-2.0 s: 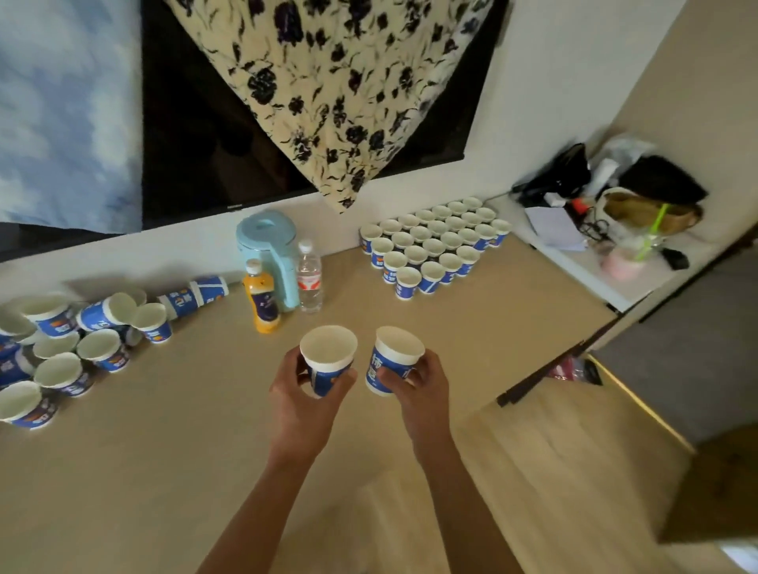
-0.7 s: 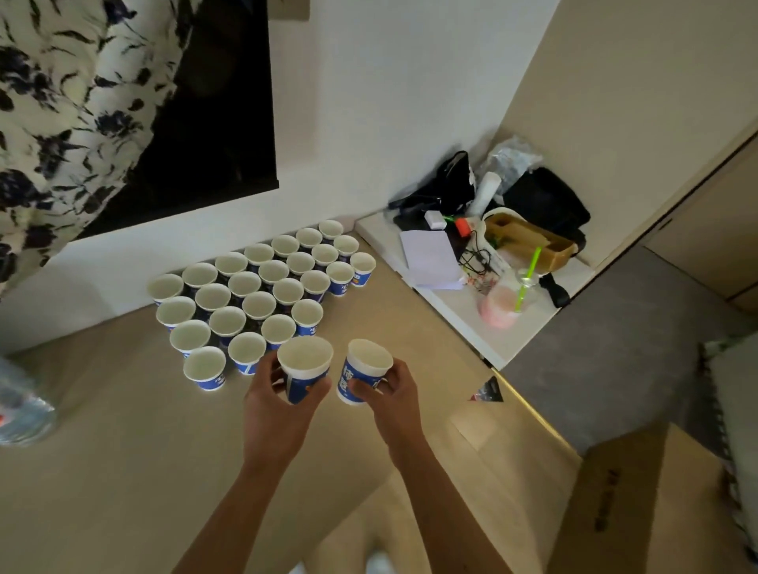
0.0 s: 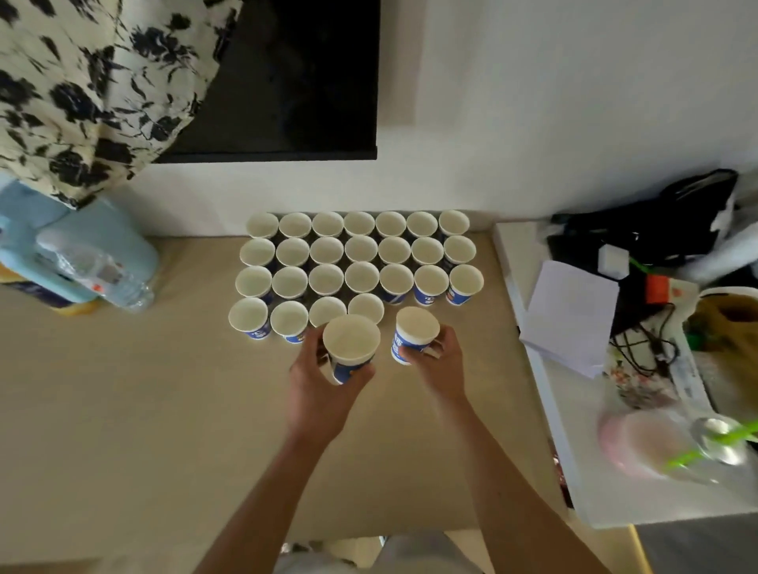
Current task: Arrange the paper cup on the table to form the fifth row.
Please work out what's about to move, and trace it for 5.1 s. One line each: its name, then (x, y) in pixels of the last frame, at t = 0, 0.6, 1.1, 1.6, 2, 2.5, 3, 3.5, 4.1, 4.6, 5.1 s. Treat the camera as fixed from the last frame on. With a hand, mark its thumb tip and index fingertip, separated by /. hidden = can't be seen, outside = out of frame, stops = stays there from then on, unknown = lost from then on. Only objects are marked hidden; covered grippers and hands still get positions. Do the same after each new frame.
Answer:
blue and white paper cup: (413, 335) (404, 319) (402, 312) stops
blue and white paper cup: (351, 347) (364, 371) (362, 370) (378, 342) (397, 326) (438, 316) (448, 320) (438, 314) stops
left hand: (372, 367)/(343, 334) (382, 385)/(350, 353) (381, 384)/(347, 352) (397, 357)/(361, 326) (411, 346)/(379, 311) (415, 341)/(377, 304) (399, 346)/(368, 323) (393, 349)/(363, 327) (343, 352)/(310, 327) outside outside
right hand: (401, 353)/(422, 333) (392, 339)/(412, 312) (391, 330)/(410, 303) (406, 351)/(419, 313) (396, 362)/(401, 310) (428, 338)/(441, 306) (435, 338)/(456, 315) (426, 332)/(447, 307) (418, 356)/(441, 328) (115, 421)/(127, 370) outside

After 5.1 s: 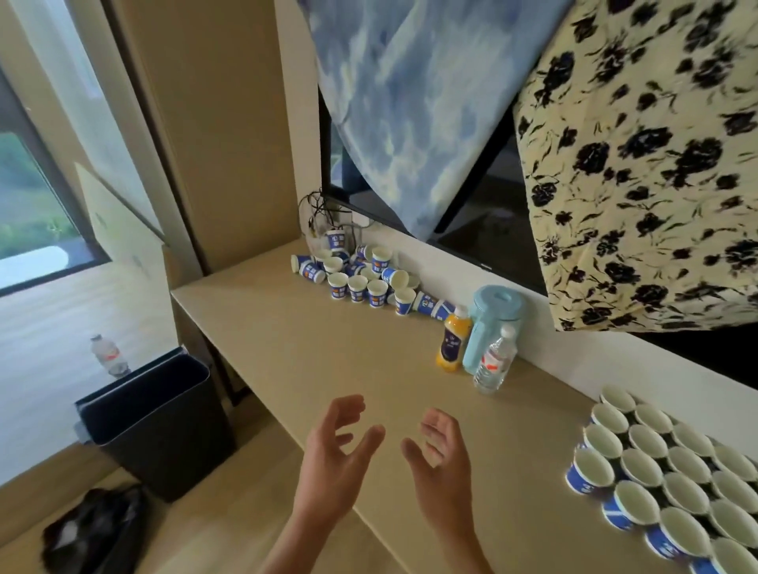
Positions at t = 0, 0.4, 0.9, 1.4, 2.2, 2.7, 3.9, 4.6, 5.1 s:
blue and white paper cup: (444, 311) (444, 311) (444, 311) (442, 303) (445, 320) (414, 332) (389, 329) (499, 516) outside
blue and white paper cup: (425, 304) (425, 304) (425, 304) (425, 304) (430, 307) (423, 305) (365, 284) (442, 430) (624, 556)
left hand: (381, 424)/(367, 403) (344, 341)/(335, 328) (350, 292)/(349, 291) (352, 288)/(355, 290) (346, 302)/(350, 306) (357, 302)/(360, 302) (368, 292)/(373, 281) (442, 466)/(449, 415) outside/(636, 541)
right hand: (400, 441)/(423, 413) (357, 362)/(376, 346) (367, 322)/(387, 311) (424, 313)/(437, 295) (425, 317)/(441, 313) (413, 308)/(429, 321) (371, 329)/(404, 322) (468, 501)/(527, 518) outside

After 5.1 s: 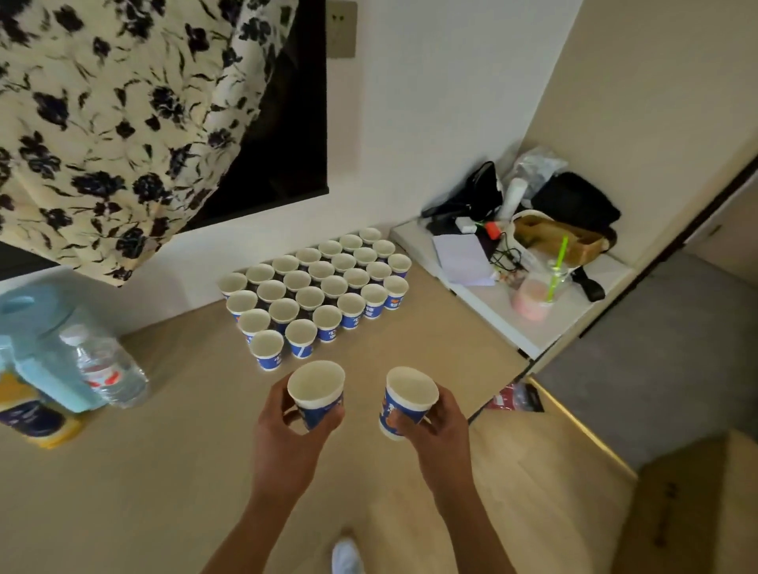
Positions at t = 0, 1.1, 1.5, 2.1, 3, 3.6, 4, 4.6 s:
blue and white paper cup: (407, 401) (431, 284) (419, 280) (412, 279) stops
blue and white paper cup: (317, 393) (401, 292) (408, 287) (394, 294) (280, 375) stops
left hand: (340, 416)/(312, 376) (419, 300)/(389, 285) (426, 291)/(394, 284) (413, 298)/(379, 293) (299, 380)/(265, 374) (297, 384)/(267, 372) (300, 385)/(267, 375) (271, 404)/(227, 423)
right hand: (391, 422)/(413, 385) (423, 299)/(430, 284) (414, 296)/(419, 280) (417, 307)/(429, 286) (329, 359)/(332, 320) (333, 359)/(335, 324) (341, 364)/(344, 329) (320, 371)/(313, 342)

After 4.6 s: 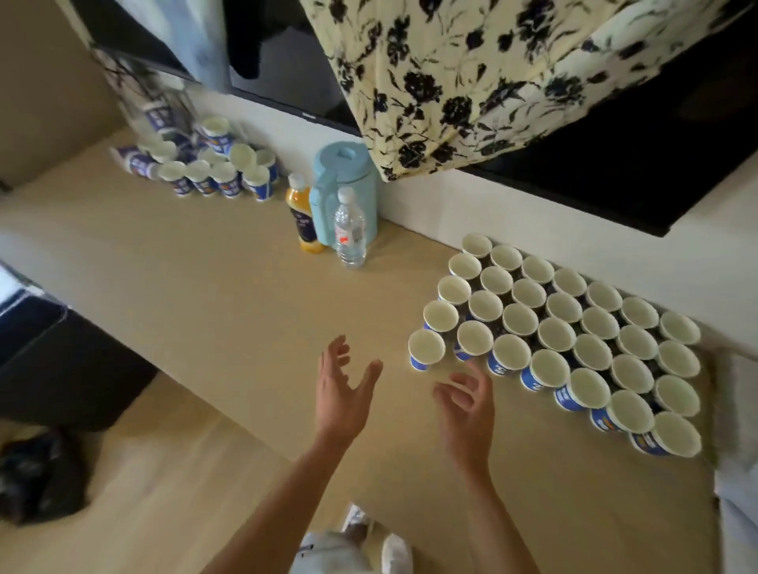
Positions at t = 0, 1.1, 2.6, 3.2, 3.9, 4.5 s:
blue and white paper cup: (163, 151) (163, 151) (179, 155) (154, 135) (98, 136) (124, 197)
blue and white paper cup: hidden hidden hidden (142, 137) (91, 149) (111, 198)
left hand: (377, 362)/(347, 338) outside (69, 149)/(83, 158) (88, 146)/(88, 139) (90, 155)/(109, 139) (103, 221)/(117, 183)
right hand: (435, 387)/(460, 361) (151, 340)/(180, 311) (162, 164)/(188, 139) (136, 139)/(163, 120) (65, 132)/(115, 134) (91, 189)/(154, 196)

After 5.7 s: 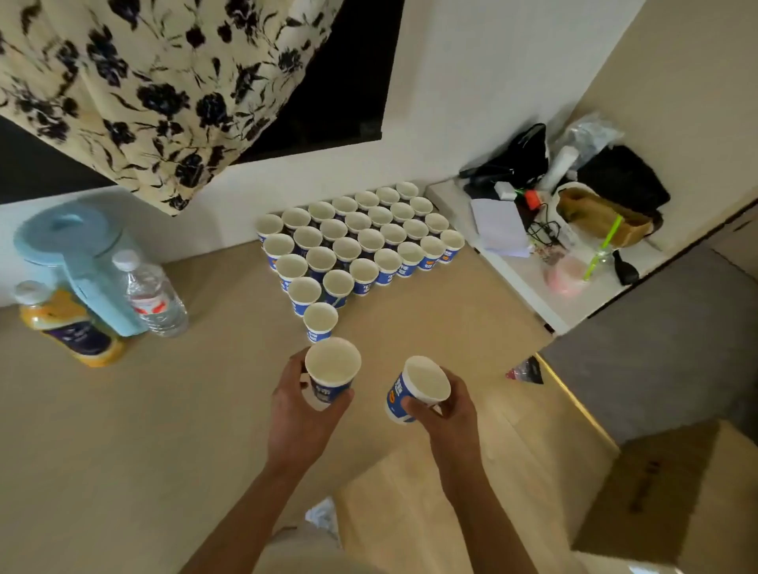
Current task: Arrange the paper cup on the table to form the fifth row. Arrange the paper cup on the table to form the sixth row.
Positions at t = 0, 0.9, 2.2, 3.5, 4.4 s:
blue and white paper cup: (418, 388) (367, 312) (350, 308) stops
blue and white paper cup: (332, 369) (351, 324) (386, 298) (380, 297) (379, 295)
left hand: (349, 394)/(321, 353) (369, 335)/(335, 319) (405, 308)/(370, 295) (392, 332)/(363, 317) (314, 342)/(277, 336)
right hand: (405, 409)/(426, 373) (367, 331)/(369, 308) (406, 300)/(384, 285) (379, 313)/(382, 286) (356, 296)/(354, 272)

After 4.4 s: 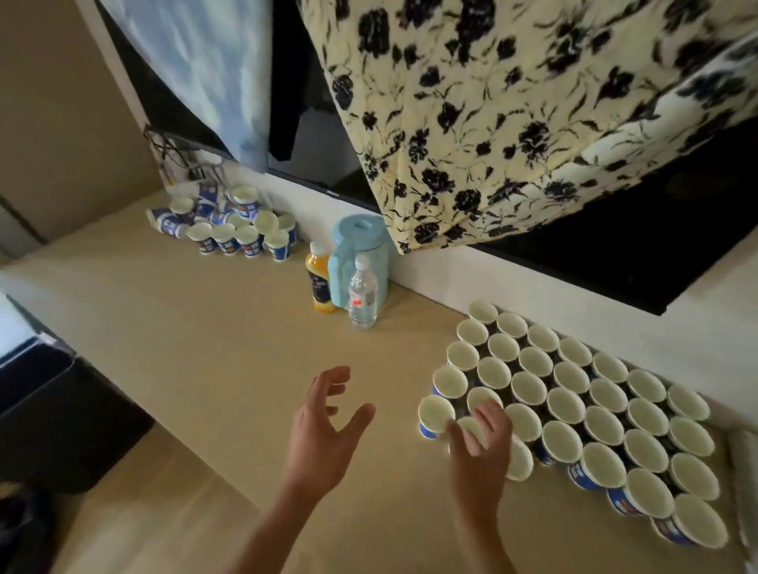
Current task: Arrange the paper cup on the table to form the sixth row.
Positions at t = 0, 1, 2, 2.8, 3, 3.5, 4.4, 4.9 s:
blue and white paper cup: (201, 238) (201, 238) (201, 238) (202, 237) (187, 234) (155, 238) (268, 438) (414, 436)
blue and white paper cup: (225, 239) (225, 239) (225, 239) (216, 236) (209, 233) (189, 261) (235, 559) (444, 564)
left hand: (370, 409)/(353, 376) (76, 302)/(65, 284) (188, 244)/(182, 227) (205, 247)/(203, 229) (191, 244)/(189, 225) (162, 252)/(159, 228) (256, 482)/(287, 419) (419, 471)/(426, 421)
right hand: (449, 420)/(479, 403) (145, 313)/(173, 288) (199, 251)/(218, 241) (210, 243)/(211, 241) (200, 239)/(200, 240) (174, 262)/(209, 264) (205, 540)/outside (420, 555)/outside

